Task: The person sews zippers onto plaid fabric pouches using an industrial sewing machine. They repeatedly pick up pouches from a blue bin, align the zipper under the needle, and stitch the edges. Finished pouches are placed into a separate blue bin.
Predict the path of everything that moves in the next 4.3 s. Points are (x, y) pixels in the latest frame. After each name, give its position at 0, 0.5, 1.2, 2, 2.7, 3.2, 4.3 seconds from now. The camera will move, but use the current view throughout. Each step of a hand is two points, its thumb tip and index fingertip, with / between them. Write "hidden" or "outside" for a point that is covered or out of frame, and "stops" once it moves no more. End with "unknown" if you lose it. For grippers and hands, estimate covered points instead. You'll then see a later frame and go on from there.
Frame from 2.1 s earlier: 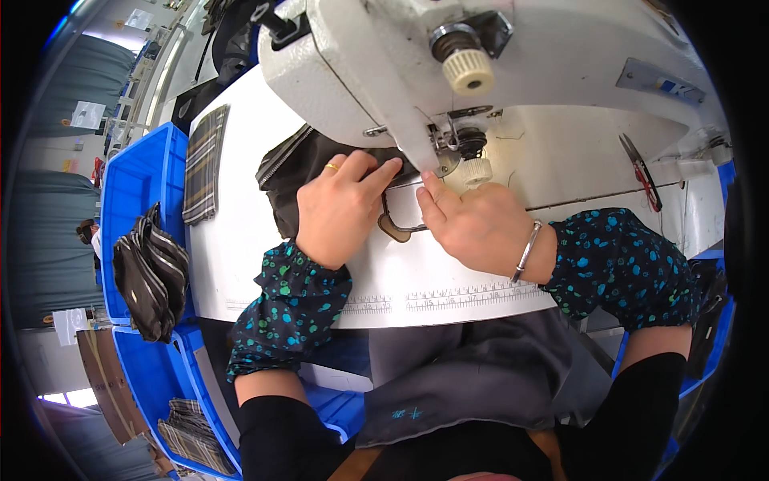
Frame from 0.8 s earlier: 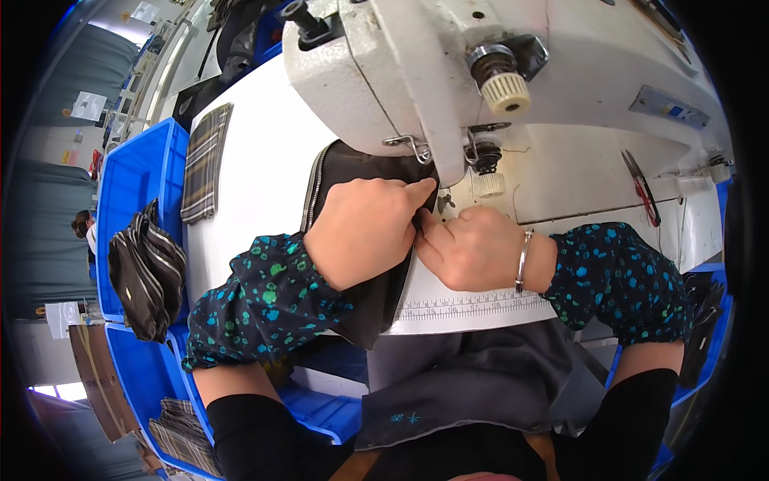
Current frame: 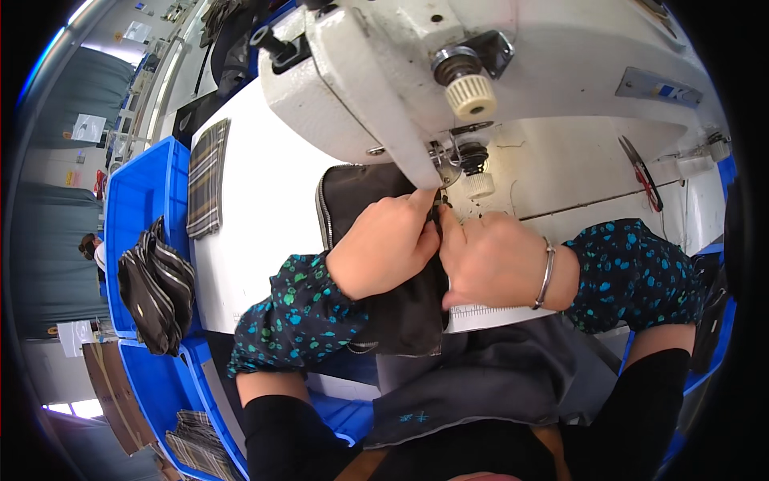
dark zippered pouch with metal tag: (384, 255) (380, 244) (386, 239) (379, 214) (375, 192) (374, 180) (375, 188)
left hand: (426, 230)/(429, 203) (415, 260)/(435, 217) (437, 245)/(444, 222) (422, 247)/(429, 224) (432, 222)/(442, 196) (421, 236)/(425, 201) (410, 245)/(427, 231)
right hand: (458, 299)/(457, 242) (456, 298)/(450, 268) (469, 294)/(464, 265) (456, 294)/(461, 283) (467, 264)/(462, 244) (453, 228)/(457, 219) (461, 245)/(468, 247)

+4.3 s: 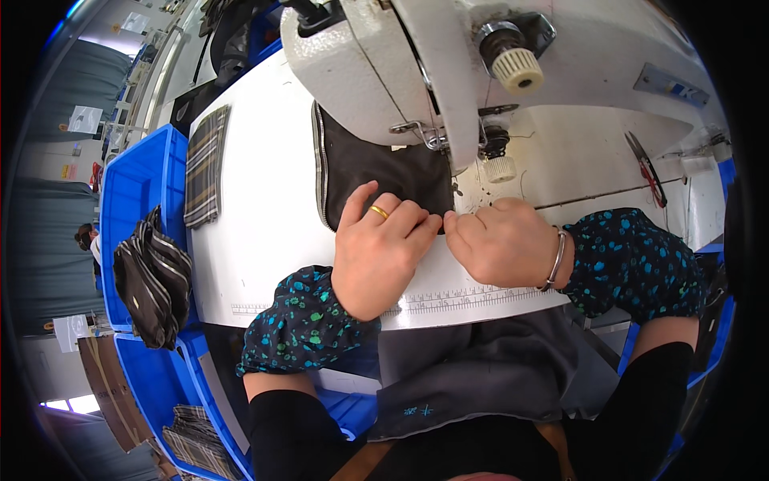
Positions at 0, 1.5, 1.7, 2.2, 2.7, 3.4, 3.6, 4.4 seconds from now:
dark zippered pouch with metal tag: (382, 174) (372, 216) (477, 284) (707, 326) (716, 324) stops
left hand: (416, 234)/(434, 219) (430, 279)/(458, 245) (485, 345)/(507, 338) (410, 276)/(415, 263) (398, 275)/(403, 260) (389, 285)/(395, 264) (408, 284)/(416, 267) (226, 190)/(219, 195)
right hand: (467, 234)/(475, 236) (442, 233)/(451, 211) (513, 308)/(506, 275) (699, 354)/(705, 338) (663, 306)/(666, 299) (669, 288)/(679, 278) (676, 295)/(679, 289) (581, 257)/(583, 254)

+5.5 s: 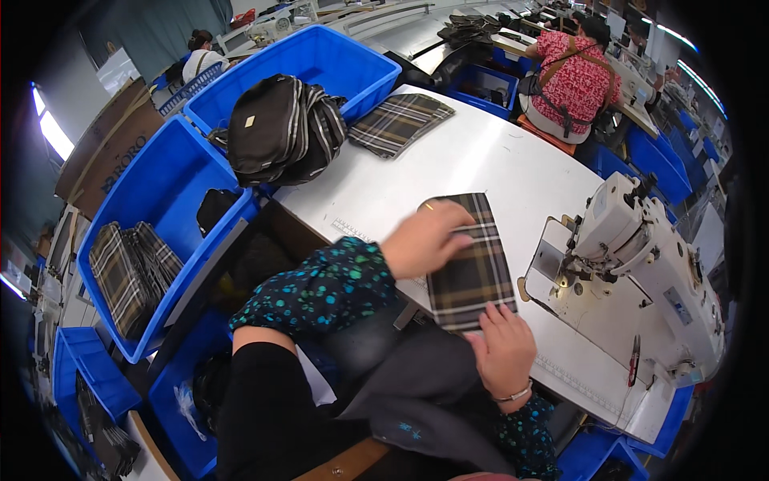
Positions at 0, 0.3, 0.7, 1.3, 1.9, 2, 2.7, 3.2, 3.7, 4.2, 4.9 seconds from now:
plaid fabric panel: (469, 262) (491, 274) (480, 273) (501, 279) (501, 279) (501, 279) (501, 279) (501, 279) (501, 279) (552, 285) hidden
dark zippered pouch with plaid lining: (264, 127) (268, 118) (264, 114) (401, 295) (432, 394) (431, 399) (470, 351) (493, 261) (488, 271) (494, 270) (497, 270)
left hand: (462, 238)/(463, 222) (300, 130)/(280, 129) (245, 91)/(234, 103) (281, 226)/(260, 229) (424, 376)/(413, 378) (425, 387)/(413, 390) (339, 316)/(349, 297) (472, 237)/(482, 225) (506, 277)/(502, 256) (526, 277)/(528, 265) (530, 272)/(527, 261)
right hand: (468, 336)/(486, 312) (514, 326)/(528, 304) (512, 317)/(520, 294) (482, 369)/(510, 312) (450, 403)/(447, 403) (445, 400)/(442, 401) (549, 393)/(552, 390) (517, 327)/(518, 314) (506, 330)/(508, 318) (509, 342)/(516, 326) (522, 323)/(531, 310)

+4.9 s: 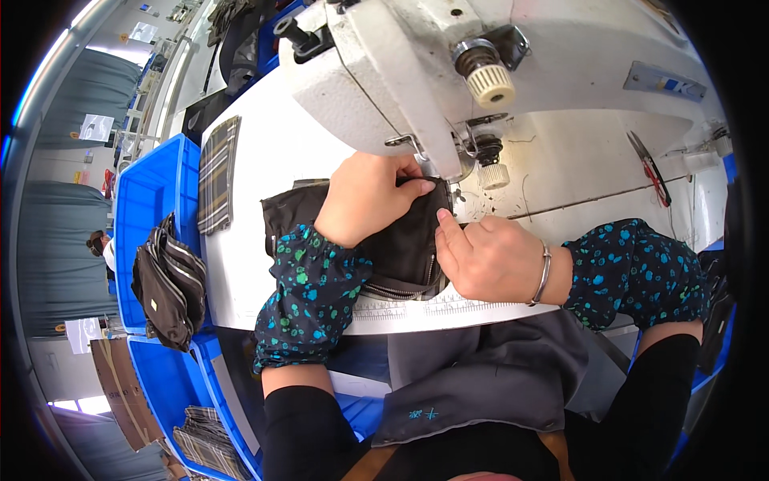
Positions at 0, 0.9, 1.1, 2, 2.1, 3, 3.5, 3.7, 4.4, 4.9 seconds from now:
dark zippered pouch with plaid lining: (370, 240) (377, 241) (377, 241) (372, 227) (374, 226) (362, 206) (360, 208) (352, 193) (345, 185) (341, 184)
left hand: (423, 188)/(410, 179) (433, 178)/(413, 167) (432, 178)/(411, 166) (438, 153)/(415, 139) (433, 152)/(414, 138) (438, 246)/(449, 219) (437, 243)/(455, 218) (435, 220)/(448, 201) (427, 219)/(443, 195) (429, 225)/(447, 195)
right hand: (458, 255)/(456, 232) (457, 250)/(465, 237) (457, 247)/(465, 236) (462, 224)/(465, 216) (460, 223)/(465, 215) (470, 275)/(467, 254) (472, 275)/(467, 250) (469, 256)/(462, 232) (466, 247)/(452, 227) (461, 247)/(449, 228)

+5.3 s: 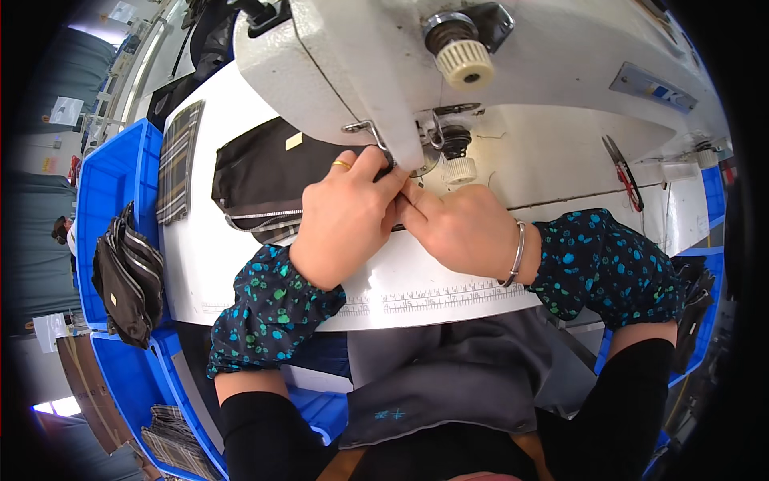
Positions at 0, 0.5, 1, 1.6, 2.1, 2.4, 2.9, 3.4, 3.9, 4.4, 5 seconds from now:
plaid fabric panel: (274, 232) (312, 262) (351, 292) (364, 283) (404, 283) (392, 242) (403, 273) (406, 281) hidden hidden hidden
dark zippered pouch with plaid lining: (294, 178) (288, 198) (320, 204) (332, 248) (343, 263) (339, 264) (345, 260) (351, 260) (352, 254) (350, 235) (349, 227)
left hand: (384, 201)/(400, 178) (391, 193)/(400, 169) (396, 201)/(405, 180) (377, 188)/(388, 160) (390, 205)/(396, 184) (353, 186)/(337, 190) (375, 223)/(406, 196) (388, 226)/(411, 197) (396, 204)/(412, 186) (395, 246)/(415, 226) (401, 240)/(420, 216)
right hand: (421, 225)/(417, 208) (425, 213)/(424, 204) (433, 215)/(429, 202) (427, 209)/(431, 202) (428, 195)/(425, 183) (424, 230)/(430, 223) (428, 252)/(437, 246) (430, 271)/(432, 252) (435, 252)/(437, 237) (437, 291)/(440, 264) (439, 284)/(436, 256)

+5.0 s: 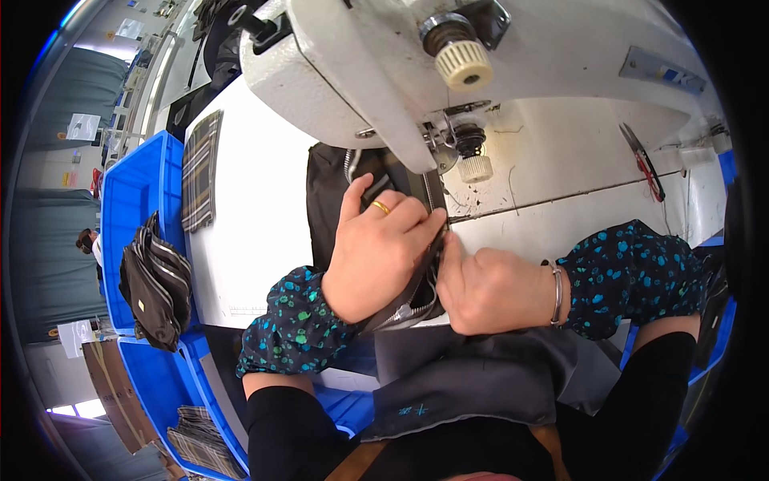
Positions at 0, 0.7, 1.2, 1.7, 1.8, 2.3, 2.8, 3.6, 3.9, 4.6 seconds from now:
plaid fabric panel: hidden (429, 243) (429, 237) (426, 211) (425, 215) (415, 235) (413, 188) hidden hidden hidden
dark zippered pouch with plaid lining: (370, 228) (361, 206) (359, 220) (369, 203) (360, 193) (356, 179) (355, 181) (369, 193) (369, 196) (350, 152)
left hand: (422, 239)/(441, 215) (409, 190)/(418, 167) (396, 200)/(392, 187) (376, 191)/(384, 191) (425, 255)/(438, 236) (396, 224)/(410, 192) (391, 246)/(410, 227) (427, 259)/(440, 233) (424, 259)/(441, 235) (420, 198)/(429, 180)
right hand: (462, 283)/(458, 254) (460, 233)/(464, 221) (453, 211)/(437, 194) (456, 253)/(460, 245) (454, 253)/(453, 243) (460, 224)/(447, 211) (461, 241)/(456, 220) (467, 287)/(466, 265) (467, 288)/(464, 267) (454, 232)/(446, 205)

